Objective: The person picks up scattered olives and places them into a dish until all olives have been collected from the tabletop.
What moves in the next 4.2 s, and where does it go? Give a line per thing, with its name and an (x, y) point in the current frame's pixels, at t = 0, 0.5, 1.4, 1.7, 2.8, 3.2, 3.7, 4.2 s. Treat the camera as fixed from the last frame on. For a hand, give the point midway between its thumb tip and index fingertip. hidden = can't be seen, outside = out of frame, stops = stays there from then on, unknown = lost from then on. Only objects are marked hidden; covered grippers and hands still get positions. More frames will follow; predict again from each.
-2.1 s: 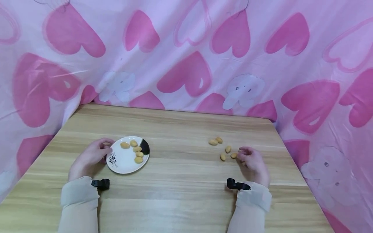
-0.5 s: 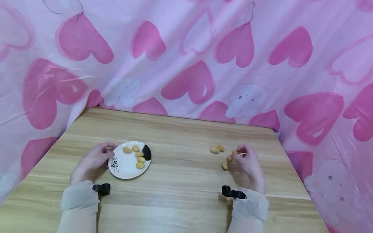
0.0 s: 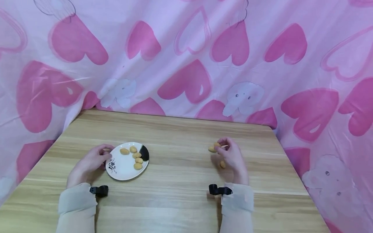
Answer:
yellow olive: (217, 145) (200, 143) (154, 158) (144, 157) (140, 148) stops
right hand: (217, 146) (199, 144) (151, 161) (141, 160) (137, 150) (137, 148) (152, 148) (197, 142)

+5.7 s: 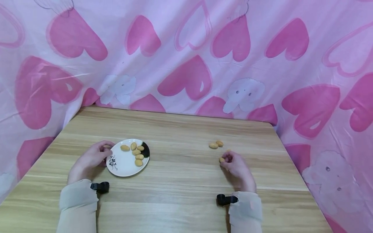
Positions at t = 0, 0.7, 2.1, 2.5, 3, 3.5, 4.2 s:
yellow olive: (222, 160) (209, 158) (141, 159) (123, 155) (120, 157) stops
right hand: (223, 162) (208, 161) (138, 162) (121, 158) (118, 159) (116, 160) (147, 138)

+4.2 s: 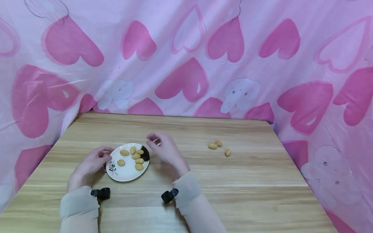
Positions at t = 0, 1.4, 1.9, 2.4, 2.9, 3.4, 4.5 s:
yellow olive: (228, 153) (228, 153) (227, 152) (221, 150) (204, 149) (176, 158) (131, 157)
right hand: (146, 140) (230, 150) (227, 153) (222, 151) (203, 151) (175, 160) (127, 160)

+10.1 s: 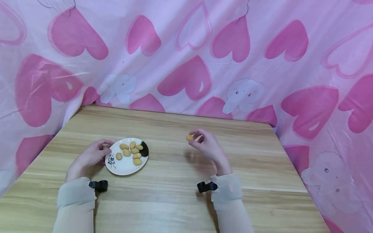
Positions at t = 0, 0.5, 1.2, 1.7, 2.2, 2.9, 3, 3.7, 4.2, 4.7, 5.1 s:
yellow olive: (190, 137) (160, 147) (143, 150) stops
right hand: (189, 140) (158, 150) (142, 153) (142, 154) (153, 146) (206, 135) (210, 136) (214, 144) (213, 146) (212, 146) (210, 146)

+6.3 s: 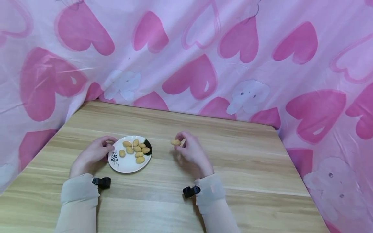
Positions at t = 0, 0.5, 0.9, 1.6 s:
yellow olive: (176, 142) (144, 155) (127, 162) (126, 161)
right hand: (175, 145) (141, 159) (126, 164) (124, 161)

